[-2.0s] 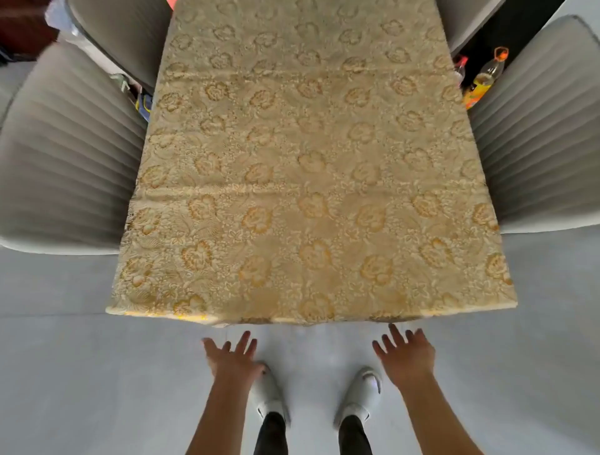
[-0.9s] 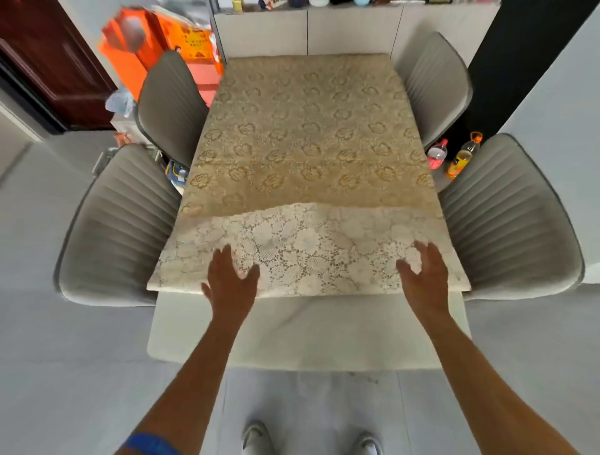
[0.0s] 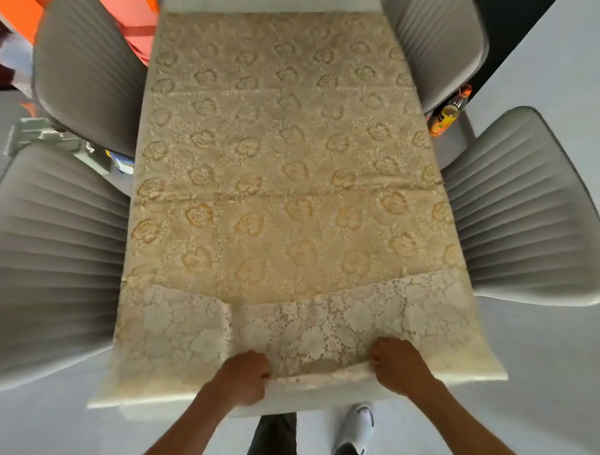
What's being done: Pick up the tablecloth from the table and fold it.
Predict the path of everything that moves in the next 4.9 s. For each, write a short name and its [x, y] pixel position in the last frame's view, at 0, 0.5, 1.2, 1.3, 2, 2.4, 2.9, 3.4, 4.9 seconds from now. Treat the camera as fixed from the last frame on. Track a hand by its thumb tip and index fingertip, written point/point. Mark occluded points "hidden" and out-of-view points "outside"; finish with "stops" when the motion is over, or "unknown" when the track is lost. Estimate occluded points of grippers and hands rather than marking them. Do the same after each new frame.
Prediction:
gold and cream lace tablecloth: [291, 206] [291, 224] [354, 354] [377, 396] [339, 269] [326, 252] [326, 278] outside outside
left hand: [256, 381]/[264, 382] [293, 335]/[284, 290] outside outside [322, 235]/[323, 200] [359, 301]/[354, 280] [301, 350]/[285, 342] outside outside
right hand: [380, 363]/[375, 362] [380, 391]/[405, 375] outside outside [439, 388]/[451, 367] [431, 366]/[470, 345] [398, 404]/[398, 369] outside unknown

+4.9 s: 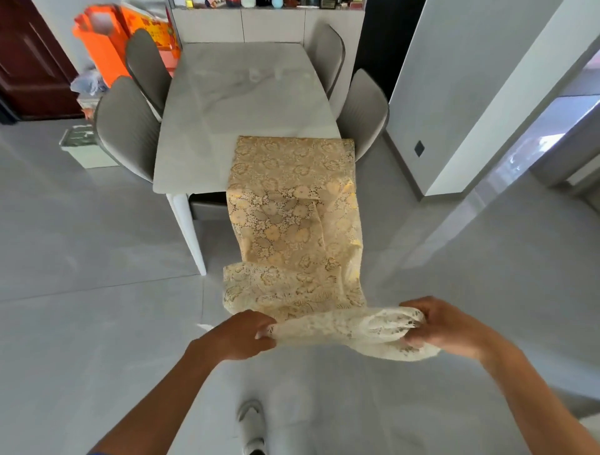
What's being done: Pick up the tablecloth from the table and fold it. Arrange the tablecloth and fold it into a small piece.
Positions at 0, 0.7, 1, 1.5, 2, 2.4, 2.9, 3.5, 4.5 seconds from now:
gold and cream lace tablecloth: [305, 258] [419, 438] [445, 431] [408, 398] [406, 399] [397, 410] [357, 372] [375, 343] [355, 394]
left hand: [278, 345]/[263, 346] [411, 360]/[396, 341] [358, 416]/[332, 335] [366, 338]/[334, 296] [396, 335]/[384, 343] [387, 343]/[373, 344] [322, 393]/[308, 392] [382, 394]/[370, 411] [293, 410]/[303, 402]
right hand: [411, 355]/[407, 346] [383, 367]/[378, 358] [451, 302]/[430, 300] [475, 327]/[461, 332] [436, 329]/[416, 289] [385, 365]/[370, 347] [391, 315]/[420, 309] [426, 300]/[392, 255] [430, 370]/[424, 383]

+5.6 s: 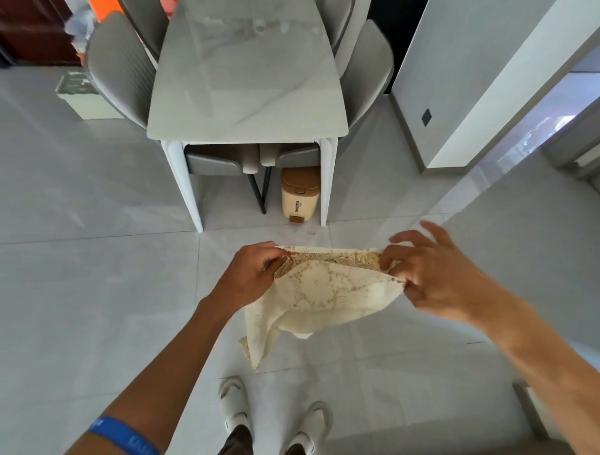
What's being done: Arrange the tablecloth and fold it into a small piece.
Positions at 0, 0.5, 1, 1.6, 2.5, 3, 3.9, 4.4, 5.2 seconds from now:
gold and cream lace tablecloth: [319, 293] [299, 284] [296, 303] [331, 301] [332, 310] [369, 313] [387, 301] [391, 322] [403, 359]
left hand: [290, 260]/[294, 260] [287, 248]/[285, 251] [301, 283]/[293, 274] [281, 286]/[268, 266] [277, 302]/[284, 283] [342, 297]/[347, 286] [375, 336]/[378, 328] [414, 349]/[394, 293] [355, 369]/[350, 351]
right hand: [400, 299]/[383, 281] [423, 260]/[408, 252] [314, 258]/[314, 258] [360, 254]/[351, 263] [338, 294]/[365, 277] [361, 290]/[394, 294] [400, 293]/[419, 300] [397, 288]/[407, 293] [437, 329]/[437, 328]

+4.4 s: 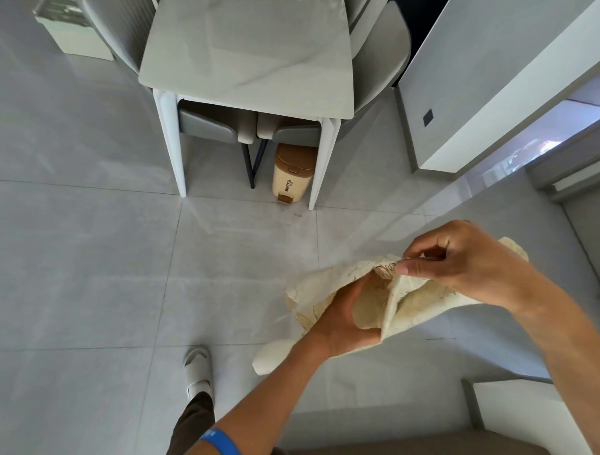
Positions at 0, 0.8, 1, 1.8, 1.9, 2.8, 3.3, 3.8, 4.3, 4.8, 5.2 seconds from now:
gold and cream lace tablecloth: [380, 305] [381, 343] [373, 341] [350, 317] [359, 313] [381, 311] [371, 320] [372, 332] [361, 350] [335, 337] [365, 354]
left hand: [395, 334]/[384, 278] [329, 349]/[326, 331] [334, 350]/[324, 306] [327, 332]/[329, 327] [346, 333]/[357, 306] [405, 346]/[412, 341] [405, 361]/[423, 328] [384, 370]/[381, 376] [321, 368]/[318, 365] [289, 342]/[279, 341] [341, 364]/[332, 360]
right hand: [395, 271]/[403, 277] [426, 316]/[422, 316] [429, 323]/[424, 324] [415, 311]/[417, 317] [413, 306]/[412, 311] [428, 322]/[425, 325] [423, 322]/[422, 324] [417, 336]/[419, 339] [414, 345]/[413, 346] [391, 346]/[353, 334] [391, 343]/[359, 326]

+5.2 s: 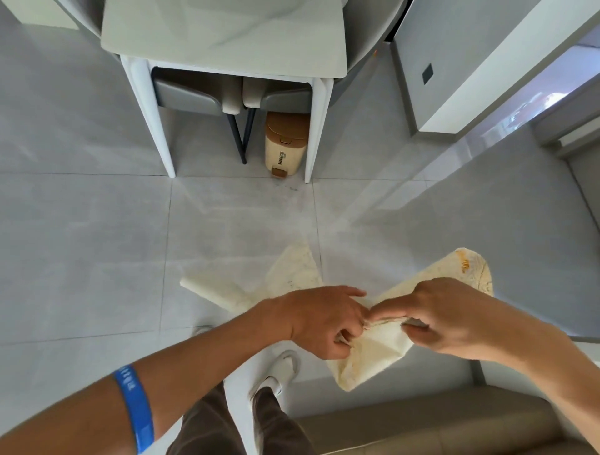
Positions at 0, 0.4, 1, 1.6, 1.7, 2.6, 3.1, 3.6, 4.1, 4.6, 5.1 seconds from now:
gold and cream lace tablecloth: [370, 333] [391, 317] [321, 283] [298, 255] [307, 257] [270, 283] [269, 240] [233, 274] [229, 253] [233, 258] [207, 225]
left hand: [345, 344]/[335, 341] [324, 311]/[323, 311] [331, 294]/[312, 278] [267, 255]/[263, 236] [283, 249]/[277, 229] [124, 245]/[125, 231] [219, 323]/[250, 331] [264, 208]/[267, 189] [248, 197]/[245, 182] [242, 201]/[243, 196] [129, 79]/[123, 72]
right hand: [398, 320]/[362, 305] [442, 302]/[457, 311] [338, 278]/[349, 275] [364, 251]/[369, 247] [343, 259]/[339, 238] [283, 228]/[279, 241] [287, 169]/[277, 177] [255, 175]/[244, 181] [260, 208]/[259, 204] [258, 213]/[262, 218] [267, 289]/[265, 271]

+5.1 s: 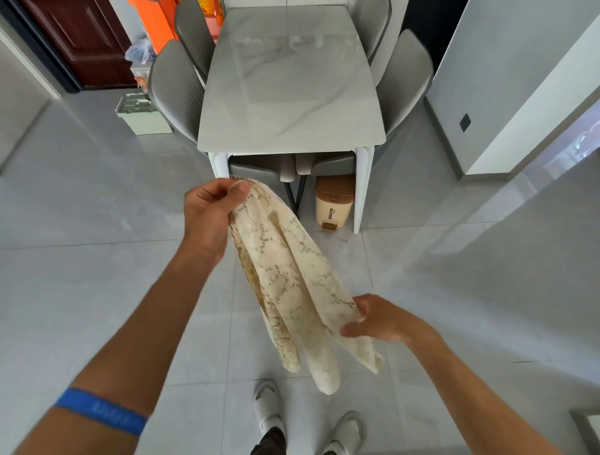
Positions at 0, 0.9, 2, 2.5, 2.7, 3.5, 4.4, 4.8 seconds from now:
gold and cream lace tablecloth: [292, 281] [214, 181] [161, 174] [163, 164] [188, 190] [262, 246] [264, 238] [267, 250]
left hand: [249, 190]/[248, 188] [139, 22]/[138, 33] outside outside outside [80, 203]/[74, 204] [59, 210]/[50, 194] [66, 227]/[62, 221]
right hand: [338, 334]/[334, 319] [237, 287]/[265, 254] [248, 295]/[262, 255] [277, 251]/[282, 239] [324, 270]/[327, 263] [424, 211]/[422, 205] [433, 193]/[431, 189] [428, 194]/[441, 190]

